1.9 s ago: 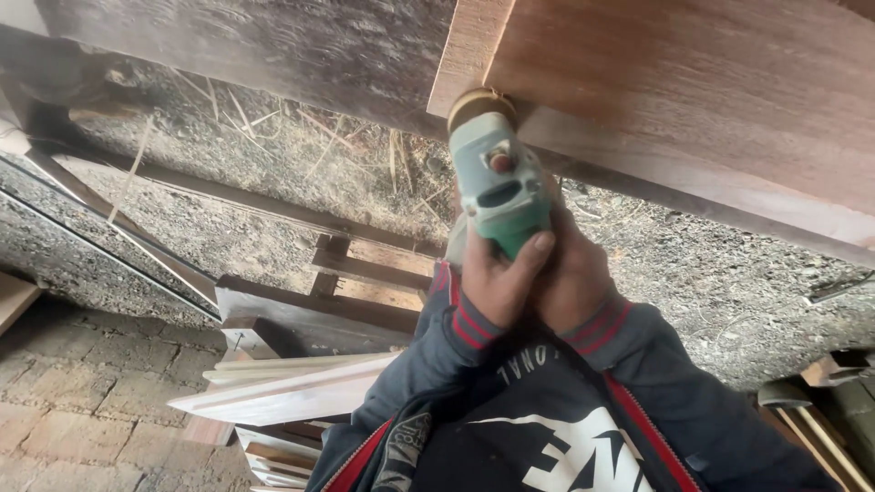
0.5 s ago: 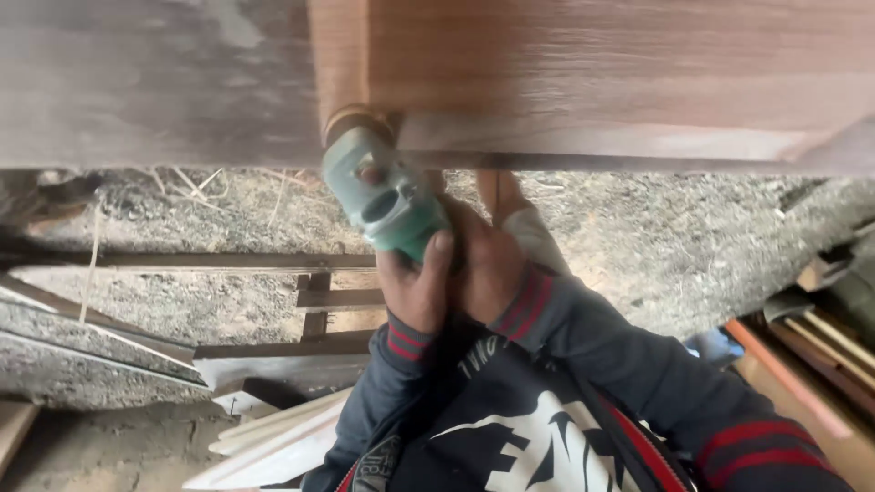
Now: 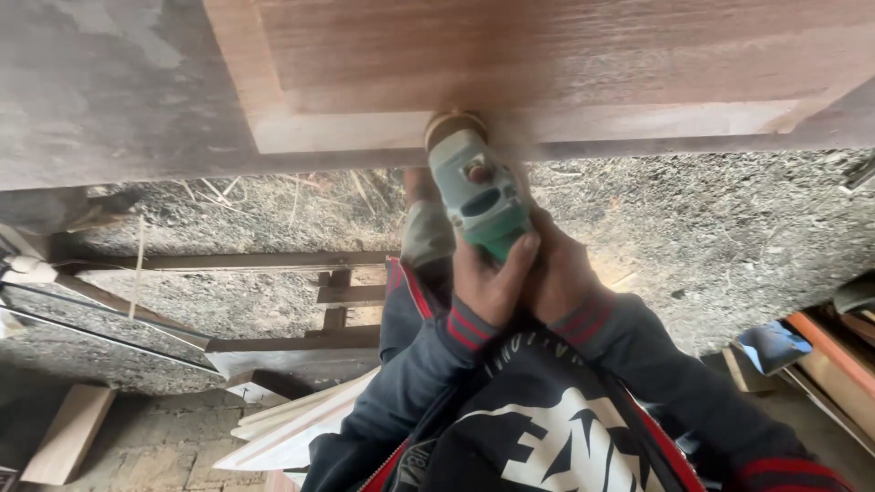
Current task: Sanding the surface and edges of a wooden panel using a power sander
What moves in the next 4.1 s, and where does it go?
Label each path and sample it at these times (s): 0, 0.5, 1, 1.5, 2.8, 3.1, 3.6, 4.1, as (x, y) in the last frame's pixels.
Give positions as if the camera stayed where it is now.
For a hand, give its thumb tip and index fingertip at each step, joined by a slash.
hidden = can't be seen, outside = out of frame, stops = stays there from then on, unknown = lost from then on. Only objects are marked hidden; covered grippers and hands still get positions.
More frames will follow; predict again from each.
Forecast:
green and grey power sander: (477, 191) (661, 188) (783, 181) (841, 185) (775, 192) (791, 182) (774, 180) (772, 184)
left hand: (534, 241)/(500, 206) (740, 246)/(691, 213) (861, 243)/(804, 203) outside/(854, 208) (819, 253)/(805, 208) (813, 249)/(800, 200) (777, 244)/(762, 198) (789, 246)/(775, 203)
right hand: (509, 241)/(510, 207) (656, 246)/(665, 221) (741, 253)/(758, 224) (773, 251)/(794, 230) (766, 255)/(794, 217) (786, 249)/(805, 211) (784, 241)/(813, 190) (763, 259)/(796, 206)

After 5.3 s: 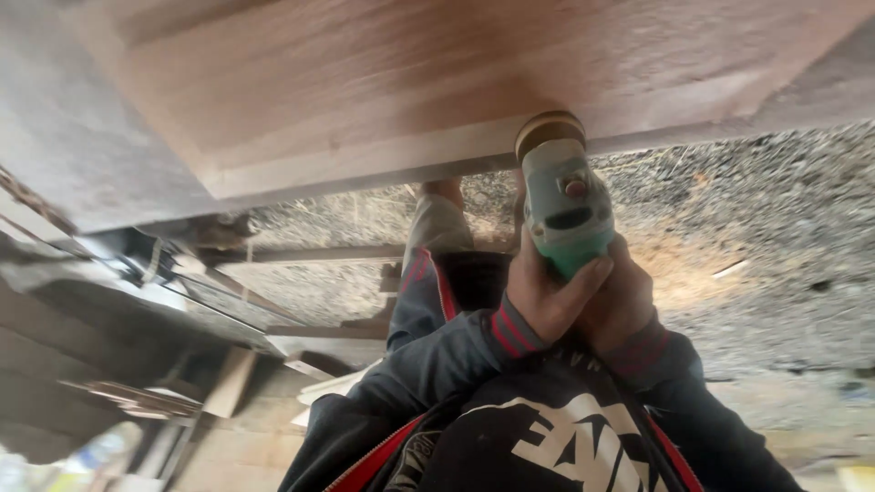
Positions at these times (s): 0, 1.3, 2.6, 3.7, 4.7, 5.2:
green and grey power sander: (565, 200) (222, 235) (503, 205) (741, 171) (722, 170) (731, 179)
left hand: (607, 268)/(568, 223) (218, 274)/(224, 252) (519, 267)/(489, 230) (846, 250)/(775, 185) (808, 249)/(764, 192) (821, 254)/(770, 205)
right hand: (573, 271)/(596, 244) (251, 257)/(267, 238) (538, 252)/(548, 234) (714, 269)/(744, 225) (703, 248)/(716, 219) (729, 246)/(695, 237)

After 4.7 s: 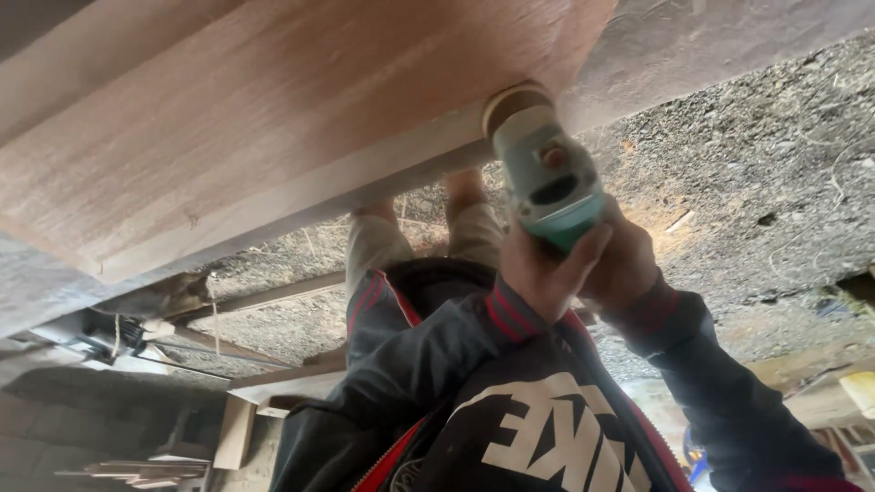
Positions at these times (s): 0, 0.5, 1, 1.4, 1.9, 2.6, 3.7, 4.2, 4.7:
green and grey power sander: (545, 171) (558, 176) (531, 173) (635, 160) (315, 281) (147, 317) (306, 266) (420, 225) (536, 192)
left hand: (602, 240)/(565, 192) (607, 246)/(567, 205) (600, 241)/(561, 187) (676, 241)/(611, 201) (329, 340)/(310, 311) (129, 378)/(145, 347) (310, 325)/(292, 293) (441, 292)/(407, 255) (581, 261)/(534, 213)
right hand: (563, 239)/(569, 209) (589, 231)/(565, 226) (565, 249)/(578, 197) (604, 251)/(631, 213) (356, 288)/(359, 277) (191, 328)/(199, 306) (356, 281)/(358, 270) (452, 275)/(469, 244) (564, 227)/(568, 202)

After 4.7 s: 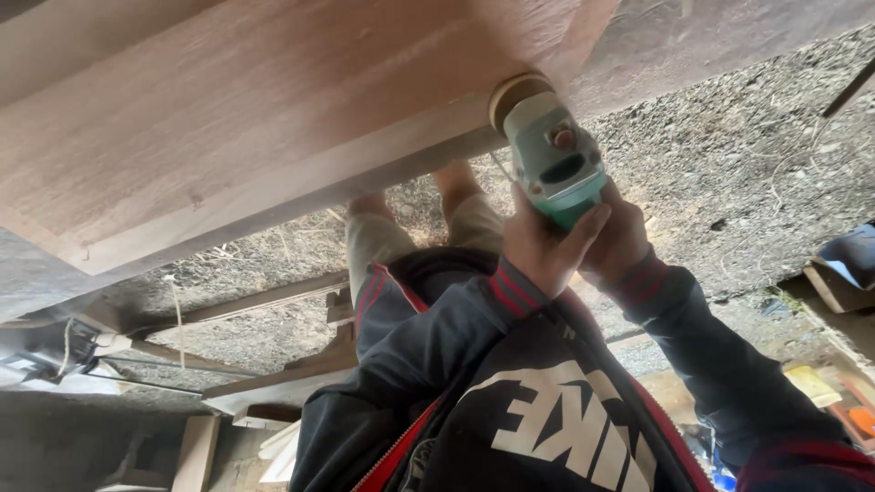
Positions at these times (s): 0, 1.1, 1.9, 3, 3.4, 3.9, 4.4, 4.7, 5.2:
green and grey power sander: (552, 156) (595, 202) (328, 233) (361, 230) (324, 264) (350, 233) (361, 190) (369, 141) (371, 194)
reddish raised wooden panel: (294, 109) (188, 147) (190, 181) (258, 185) stops
left hand: (605, 215)/(553, 175) (208, 255)/(223, 256) (205, 269)/(227, 259) (376, 287)/(364, 253) (354, 287)/(343, 273) (369, 265)/(363, 251) (386, 230)/(371, 215) (396, 191)/(375, 172) (399, 235)/(383, 219)
right hand: (578, 192)/(578, 171) (573, 281)/(577, 246) (379, 298)/(369, 247) (422, 262)/(413, 229) (358, 299)/(343, 265) (397, 264)/(386, 226) (404, 213)/(403, 186) (425, 176)/(420, 145) (413, 221)/(414, 192)

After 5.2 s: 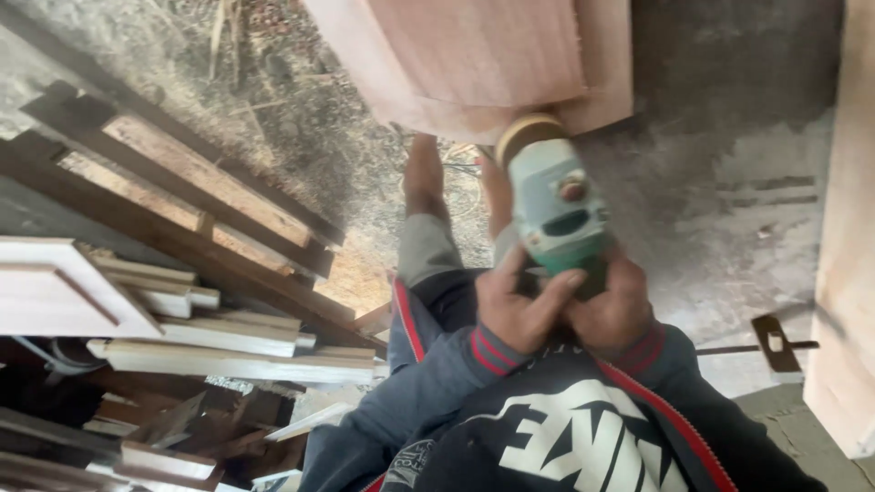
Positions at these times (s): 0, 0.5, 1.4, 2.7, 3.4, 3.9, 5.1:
green and grey power sander: (555, 208) (434, 189) (612, 181) (427, 185) (532, 200) (555, 194) (667, 175)
left hand: (577, 277)/(555, 241) (467, 247)/(454, 237) (640, 250)/(608, 216) (456, 251)/(440, 233) (541, 270)/(520, 240) (575, 254)/(559, 237) (699, 237)/(672, 200)
right hand: (554, 262)/(570, 243) (442, 257)/(470, 202) (598, 245)/(617, 222) (426, 251)/(458, 207) (524, 264)/(541, 242) (551, 258)/(577, 222) (641, 238)/(661, 223)

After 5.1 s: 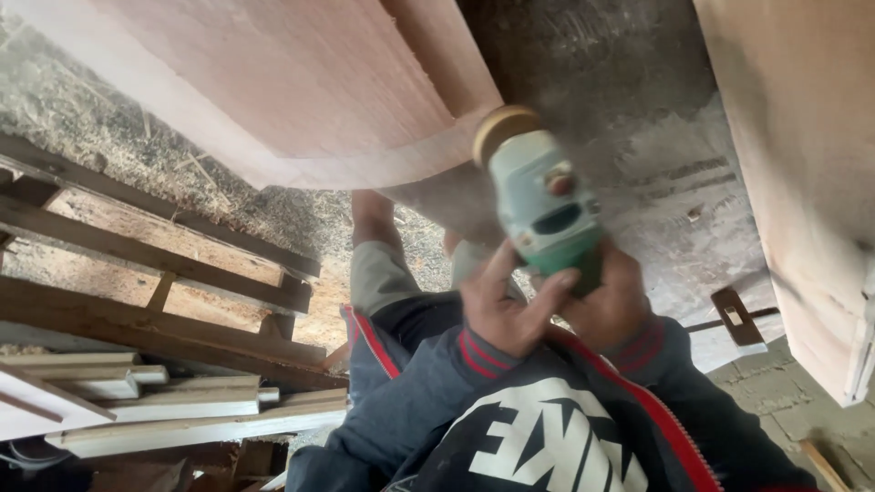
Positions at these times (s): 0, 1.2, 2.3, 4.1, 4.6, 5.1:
green and grey power sander: (544, 205) (484, 238) (634, 230) (637, 304) (474, 271) (342, 241)
reddish raised wooden panel: (280, 75) (280, 75) (280, 75) outside (209, 65) (217, 103)
left hand: (572, 273)/(543, 237) (497, 313)/(466, 268) (171, 165)/(79, 162) outside outside/(63, 75) (363, 317)/(343, 276)
right hand: (539, 267)/(559, 246) (487, 288)/(503, 276) (583, 300)/(624, 263) (587, 370)/(614, 332) (457, 355)/(479, 299) (371, 308)/(392, 269)

